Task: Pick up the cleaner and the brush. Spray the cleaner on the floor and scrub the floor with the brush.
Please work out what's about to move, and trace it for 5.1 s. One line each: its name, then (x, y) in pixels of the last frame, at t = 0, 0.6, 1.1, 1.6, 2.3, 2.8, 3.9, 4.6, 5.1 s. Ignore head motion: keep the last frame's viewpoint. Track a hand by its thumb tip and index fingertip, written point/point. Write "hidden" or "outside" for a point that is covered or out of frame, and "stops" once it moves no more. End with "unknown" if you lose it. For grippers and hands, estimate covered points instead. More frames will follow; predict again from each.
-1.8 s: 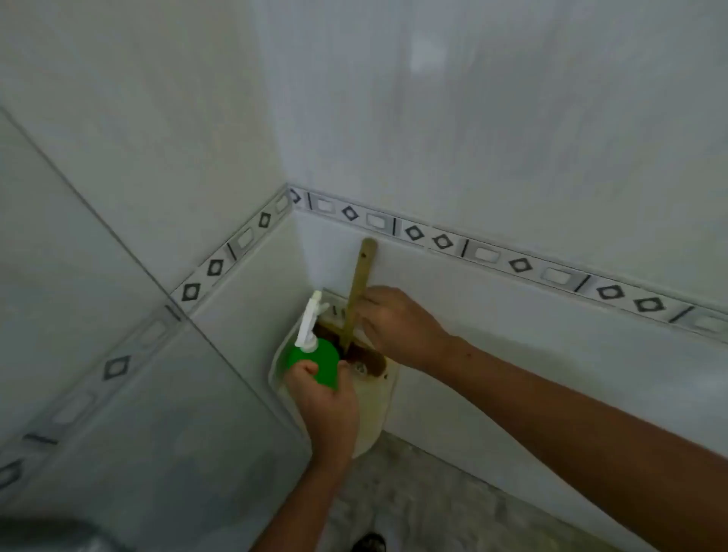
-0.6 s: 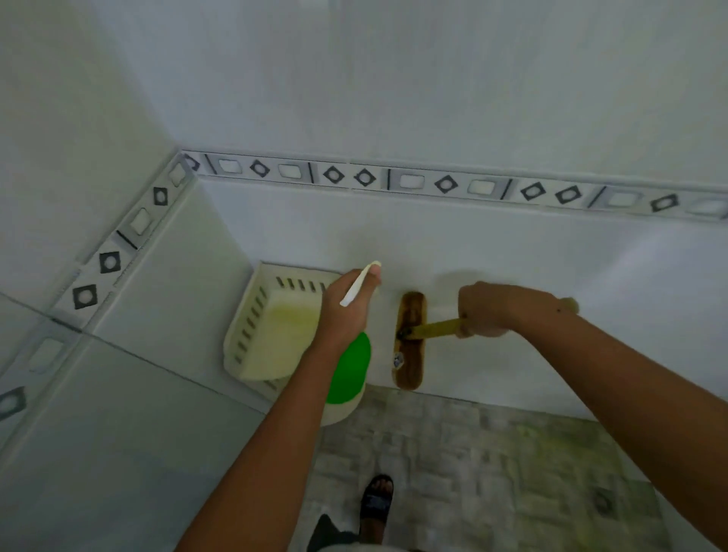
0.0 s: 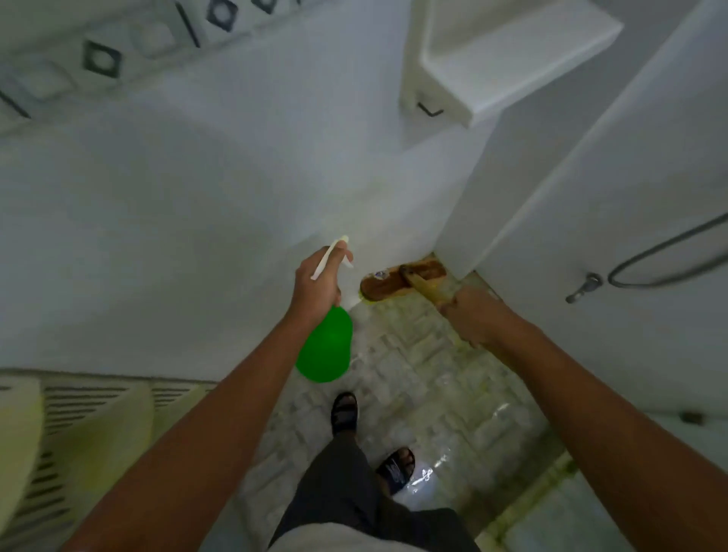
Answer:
green spray bottle: (326, 339) (356, 333) (363, 336) (366, 337) (366, 337) (362, 335) (347, 341) (351, 338) (361, 325)
wooden-handled scrub brush: (416, 281) (428, 329) (411, 333) (412, 335) (416, 338) (414, 339) (407, 342) (413, 322) (415, 324)
left hand: (342, 240)/(349, 268) (386, 295)/(381, 306) (385, 304)/(382, 313) (387, 304)/(383, 315) (394, 314)/(386, 314) (389, 310)/(384, 315) (372, 314)/(361, 316) (381, 312)/(369, 317) (388, 296)/(378, 302)
right hand: (440, 303)/(450, 324) (429, 343)/(429, 354) (415, 344)/(417, 350) (416, 346)/(418, 352) (419, 348)/(421, 353) (418, 350)/(420, 354) (411, 353)/(416, 357) (415, 335)/(418, 338) (416, 333)/(421, 339)

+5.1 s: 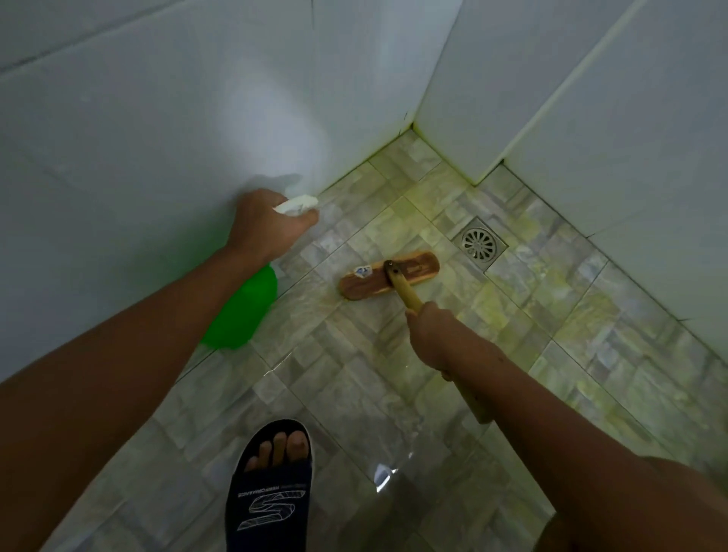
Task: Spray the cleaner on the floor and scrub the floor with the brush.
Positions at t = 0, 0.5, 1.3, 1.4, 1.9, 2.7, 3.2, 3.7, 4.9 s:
green spray bottle: (243, 305) (241, 295) (261, 285) (261, 285) (258, 288) (251, 312) (214, 356) (195, 372) (199, 382)
wooden-handled scrub brush: (400, 283) (377, 177) (406, 155) (419, 183) (409, 158) (427, 246) (360, 189) (398, 287) (345, 281)
left hand: (317, 207)/(291, 230) (302, 193)/(277, 212) (341, 196)/(301, 217) (339, 196)/(300, 217) (336, 200)/(297, 218) (338, 235)/(305, 246) (311, 283)/(281, 287) (289, 285)/(248, 292) (294, 298)/(251, 305)
right hand: (409, 306)/(421, 322) (400, 193)/(404, 203) (434, 175)/(434, 177) (443, 201)/(449, 213) (431, 173)/(438, 181) (446, 264)/(465, 278) (376, 208)/(386, 217) (425, 307)/(445, 314) (365, 304)/(383, 309)

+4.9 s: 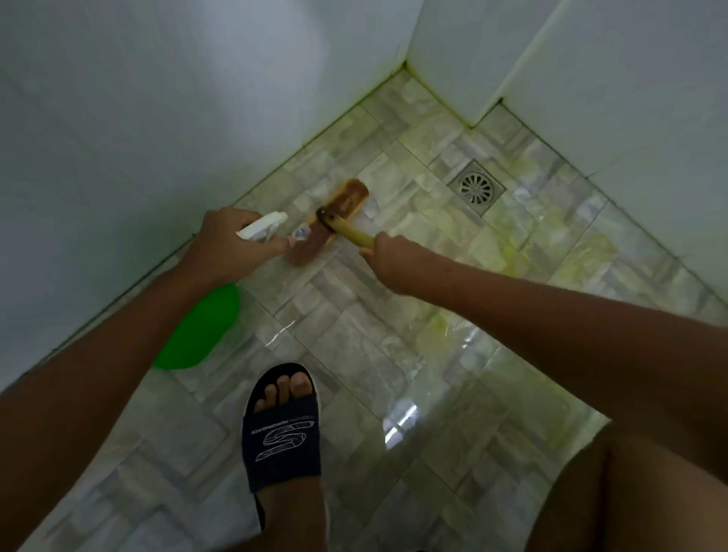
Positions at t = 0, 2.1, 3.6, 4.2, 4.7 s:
green spray bottle: (201, 323) (344, 283) (351, 267) (382, 256) (392, 242)
wooden-handled scrub brush: (340, 225) (499, 299) (524, 217) (550, 280) (552, 269)
left hand: (289, 241)/(247, 248) (448, 246)/(403, 243) (440, 211)/(411, 208) (483, 214)/(447, 213) (491, 193)/(455, 194)
right hand: (362, 248)/(380, 253) (508, 324)/(491, 335) (527, 229)/(519, 258) (555, 296)/(550, 332) (558, 284)/(566, 320)

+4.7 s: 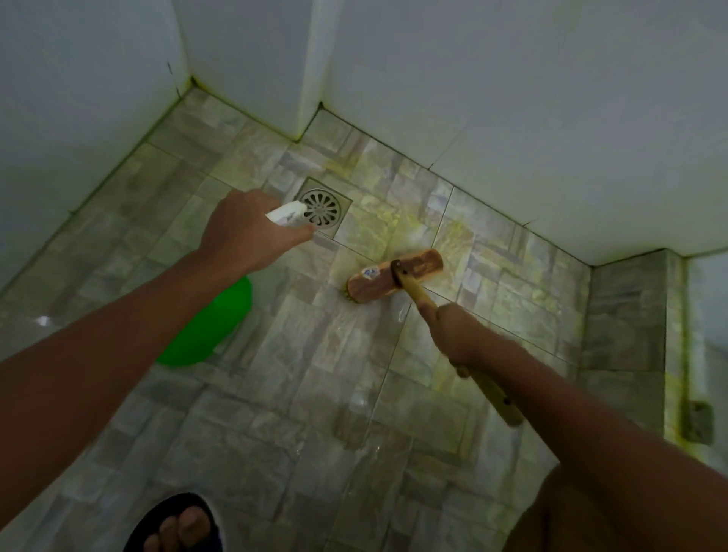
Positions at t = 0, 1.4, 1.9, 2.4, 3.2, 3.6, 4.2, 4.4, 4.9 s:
green spray bottle: (209, 319) (184, 316) (179, 324) (169, 324) (80, 359) (34, 383) (39, 381) (34, 380) outside
wooden-handled scrub brush: (408, 283) (408, 211) (376, 183) (340, 152) (319, 182) (175, 114) (260, 194) (189, 150) (261, 199)
left hand: (314, 227)/(274, 237) (263, 191)/(220, 217) (256, 202)/(215, 223) (237, 198)/(197, 219) (148, 209)/(108, 243) (94, 221)/(41, 257) (106, 223)/(61, 259) (105, 223)/(59, 255) (92, 283)/(20, 313)
right hand: (418, 299)/(435, 333) (420, 219)/(437, 247) unknown

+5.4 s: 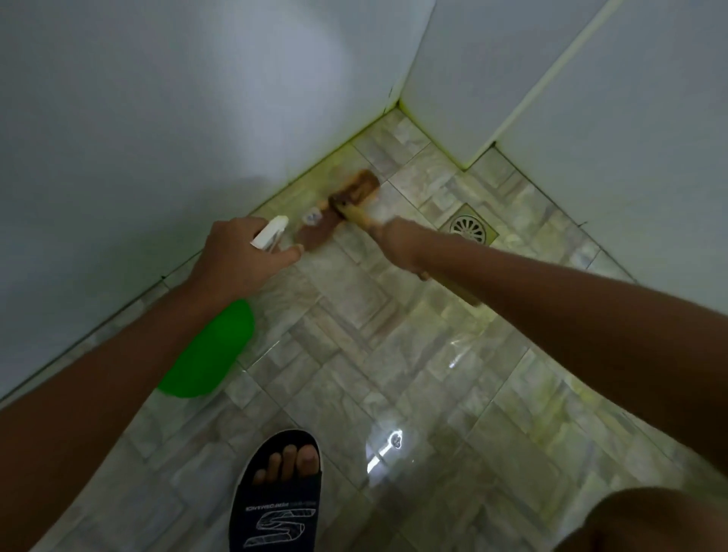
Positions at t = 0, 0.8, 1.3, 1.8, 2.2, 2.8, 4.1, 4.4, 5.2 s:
green spray bottle: (212, 345) (197, 345) (276, 338) (338, 318) (341, 313) (327, 314) (380, 375) (399, 456) (392, 480)
wooden-handled scrub brush: (350, 212) (392, 295) (438, 289) (504, 328) (501, 322) (497, 314) (503, 460) outside outside
left hand: (302, 247)/(257, 257) (279, 234)/(256, 240) (378, 265)/(342, 271) (444, 266)/(412, 267) (443, 259)/(406, 261) (422, 253)/(393, 253) (513, 356)/(478, 367) (542, 478)/(499, 472) (521, 512)/(488, 498)
right hand: (378, 234)/(380, 230) (416, 311)/(438, 336) (435, 309)/(421, 337) (499, 353)/(492, 363) unknown

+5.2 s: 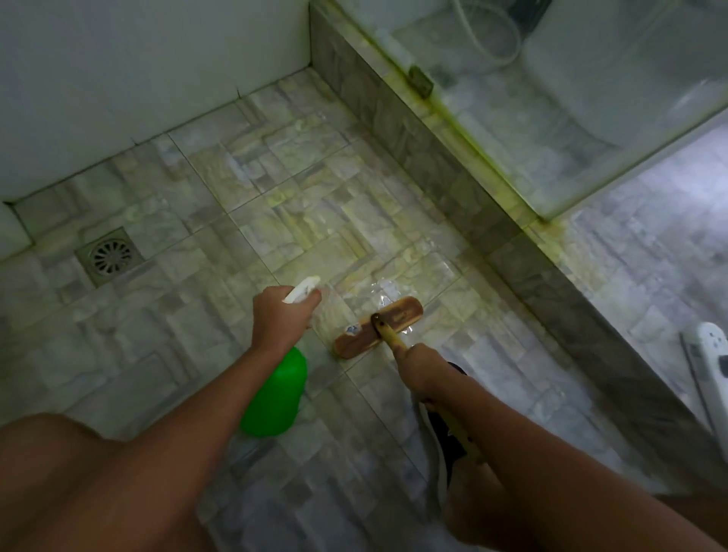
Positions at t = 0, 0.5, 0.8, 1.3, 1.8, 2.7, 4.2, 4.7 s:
green spray bottle: (276, 389) (277, 387) (314, 373) (340, 364) (345, 364) (312, 368) (232, 400) (185, 404)
wooden-handled scrub brush: (388, 333) (381, 309) (441, 282) (518, 323) (514, 320) (463, 278) (357, 253) (214, 260)
left hand: (318, 291)/(311, 311) (329, 285)/(312, 312) (380, 289)/(346, 299) (410, 285)/(391, 292) (409, 276)/(384, 292) (353, 270)/(333, 287) (241, 288)/(234, 314) (168, 296)/(161, 329)
right hand: (409, 354)/(404, 338) (390, 317)/(399, 346) (460, 284)/(483, 310) (538, 330)/(551, 349) (531, 326)/(543, 346) (475, 285)/(491, 304) (368, 258)/(391, 265) (236, 264)/(242, 262)

